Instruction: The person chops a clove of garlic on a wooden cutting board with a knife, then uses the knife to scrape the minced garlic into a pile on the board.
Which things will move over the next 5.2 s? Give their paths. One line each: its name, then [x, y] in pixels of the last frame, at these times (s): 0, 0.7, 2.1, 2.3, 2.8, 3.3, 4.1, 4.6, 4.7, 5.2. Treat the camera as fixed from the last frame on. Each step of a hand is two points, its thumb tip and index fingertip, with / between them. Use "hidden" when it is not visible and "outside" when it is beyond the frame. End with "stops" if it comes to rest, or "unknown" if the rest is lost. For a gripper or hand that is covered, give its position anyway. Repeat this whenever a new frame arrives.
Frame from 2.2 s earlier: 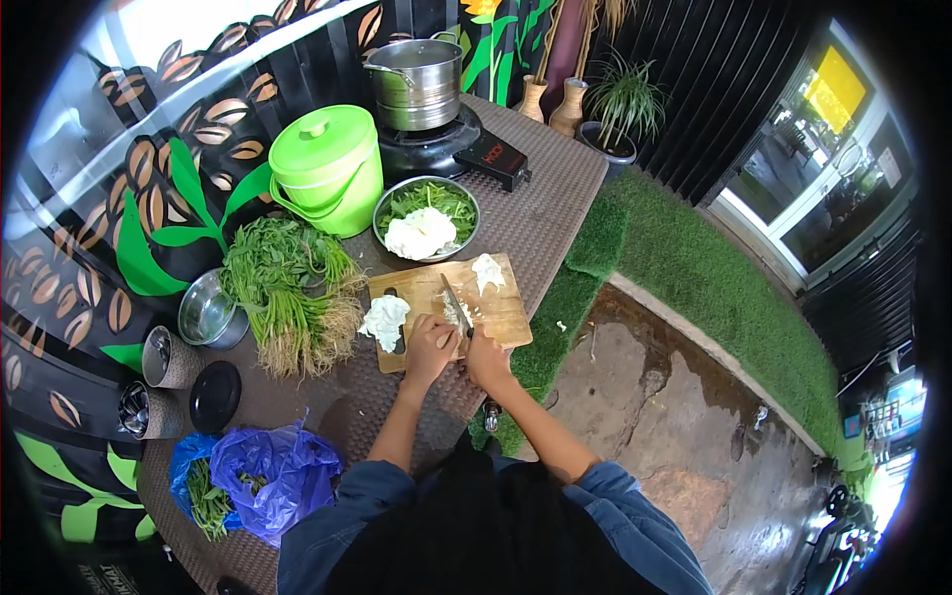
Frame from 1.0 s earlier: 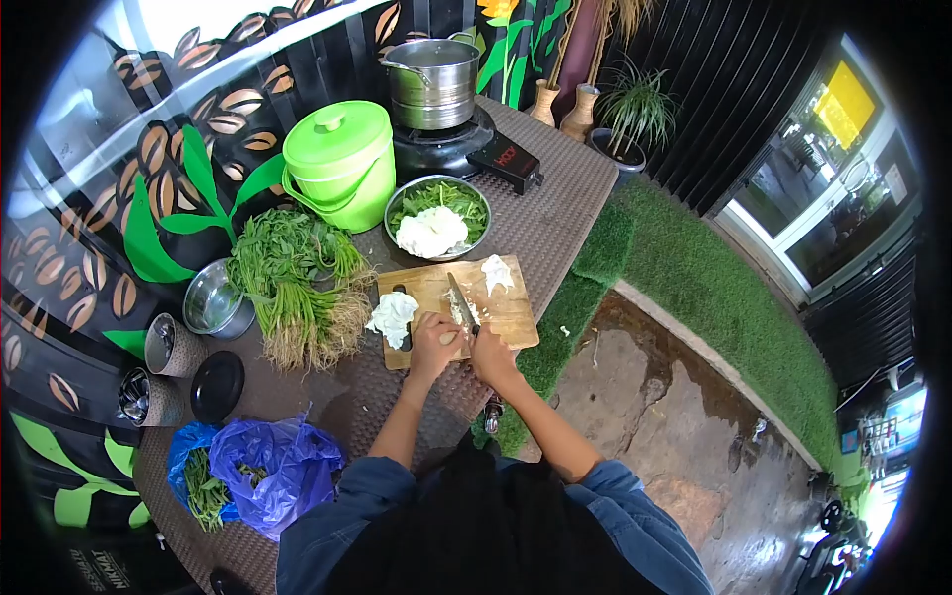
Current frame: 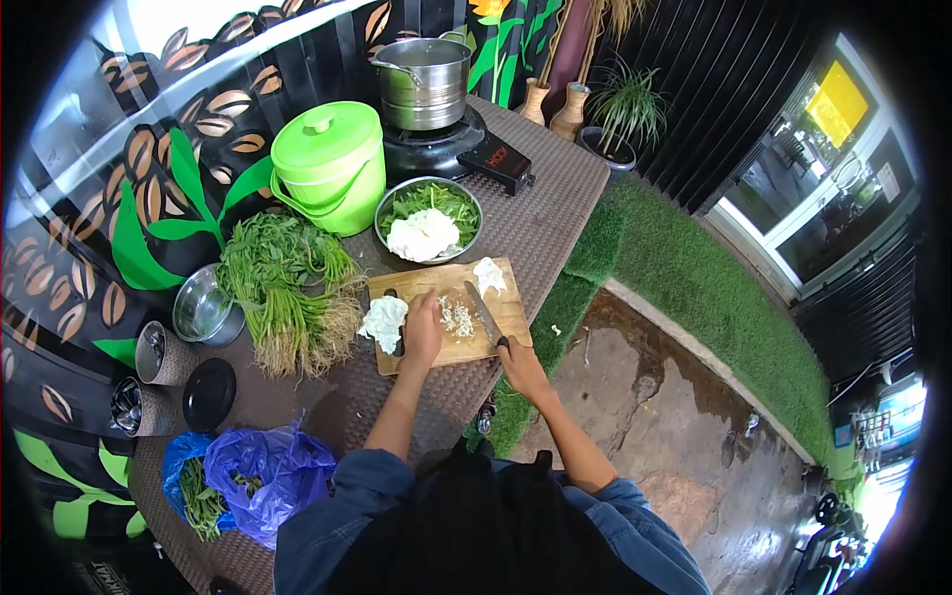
black-handled kitchen knife: [488, 318] [461, 315] [462, 310] [463, 320] [458, 320] [459, 309] stops
left hand: [436, 299]/[434, 285] [442, 316]/[447, 309] [452, 332]/[451, 325] [452, 331]/[452, 326] [453, 331]/[453, 326] [453, 332]/[451, 323] [453, 330]/[452, 324] [452, 328]/[447, 323] [451, 326]/[439, 319] [453, 325]/[432, 321]
right hand: [494, 350]/[503, 343] [468, 343]/[484, 343] [463, 338]/[478, 334] [462, 346]/[478, 343] [456, 346]/[475, 343] [456, 333]/[477, 331] stops

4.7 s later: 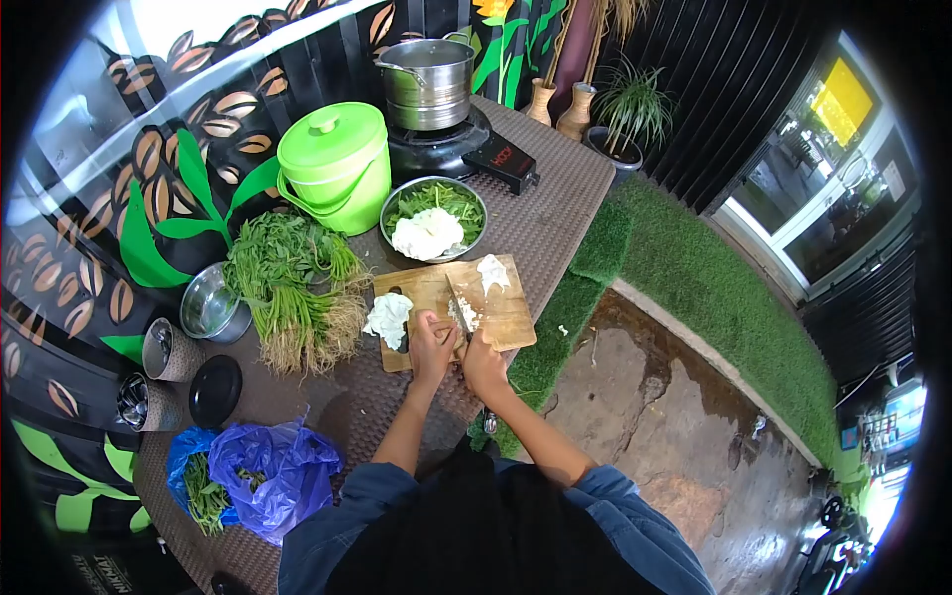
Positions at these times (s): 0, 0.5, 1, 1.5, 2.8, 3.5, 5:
right hand: [456, 336]/[480, 334] [458, 331]/[479, 328] [464, 338]/[484, 336] [463, 347]/[480, 345] [456, 343]/[477, 339] [487, 340]/[497, 331] [487, 343]/[495, 333]

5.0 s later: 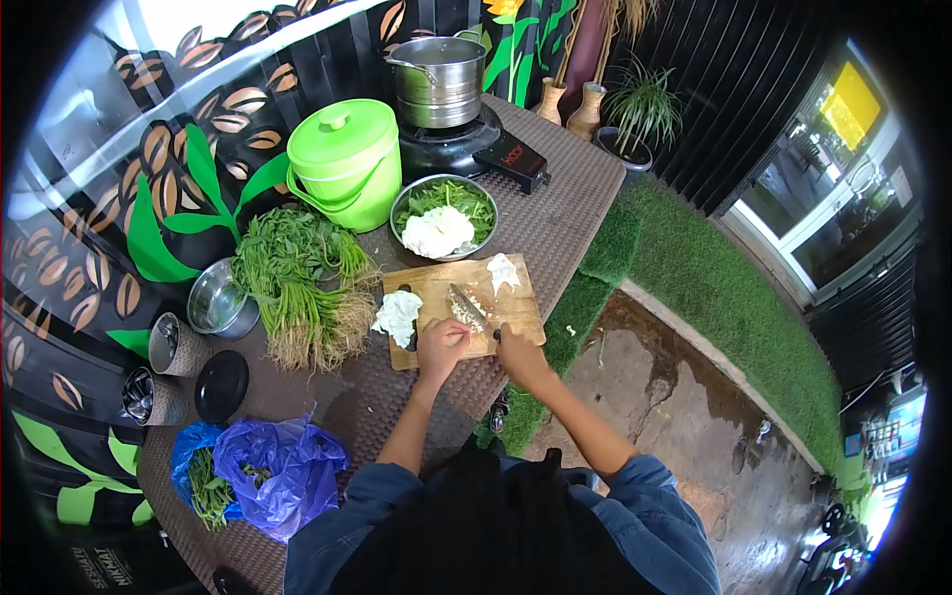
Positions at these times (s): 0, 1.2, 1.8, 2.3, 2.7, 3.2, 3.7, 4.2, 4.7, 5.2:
black-handled kitchen knife: [478, 312] [486, 319] [495, 331] [499, 333] [497, 322] [498, 332] [502, 340] [513, 335] [514, 329] [541, 329]
minced garlic: [467, 314] [463, 314] [464, 307] [472, 317] [472, 317] [490, 323] [479, 315] stops
left hand: [468, 331]/[464, 326] [472, 323]/[458, 301] [479, 299]/[448, 273] [465, 295]/[456, 294] [472, 312]/[463, 312] [520, 331]/[457, 282] [482, 303]/[444, 265] [466, 304]/[462, 301] [474, 303]/[471, 299] [505, 286]/[502, 276]
right hand: [496, 343]/[505, 332] [495, 340]/[498, 347] [505, 355]/[510, 364] [512, 359]/[513, 366] [512, 353]/[527, 350] [514, 360]/[527, 348] [519, 368]/[536, 361] [529, 370]/[546, 361] [529, 364]/[546, 359] [547, 347]/[561, 354]

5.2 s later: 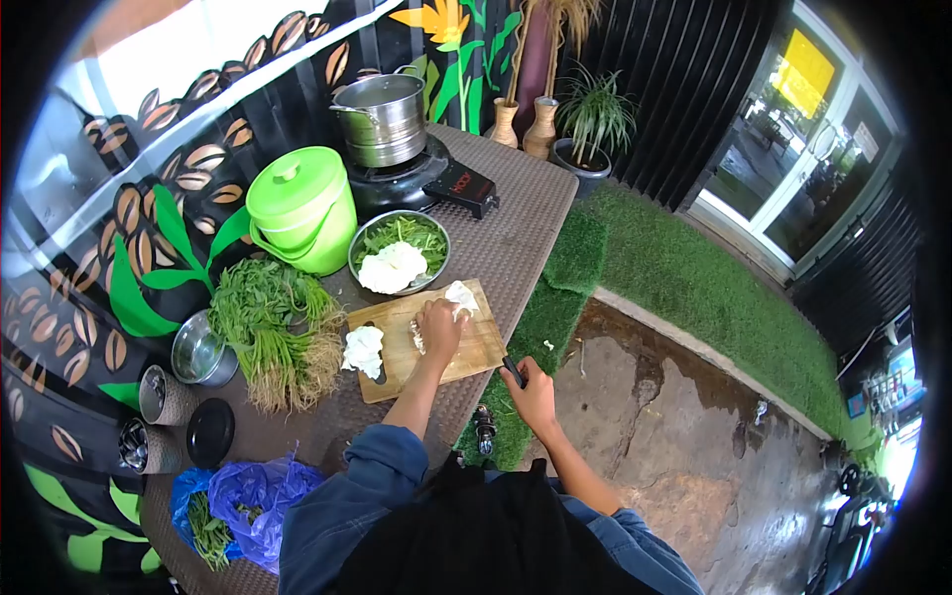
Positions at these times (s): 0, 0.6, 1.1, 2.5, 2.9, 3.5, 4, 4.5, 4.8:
black-handled kitchen knife: [497, 350] [451, 352] [439, 357] [441, 359] [448, 356] [446, 341] stops
minced garlic: [418, 336] [418, 336] [427, 344] [449, 329] stops
white vegetable piece: [461, 297] [380, 339] [390, 346] [411, 352] [419, 353] [427, 359] stops
left hand: [462, 312]/[458, 303] [379, 345]/[378, 340] [383, 352]/[383, 348] [414, 357]/[405, 358] [420, 352]/[416, 342] [425, 352]/[420, 346] [436, 354]/[433, 342] stops
right hand: [505, 366]/[520, 371] [467, 385]/[476, 372] [464, 391]/[468, 379] [464, 387]/[471, 378] [468, 381]/[478, 375] [456, 358]/[470, 362] [448, 356]/[464, 356] [446, 361]/[462, 360] [445, 365]/[460, 366]

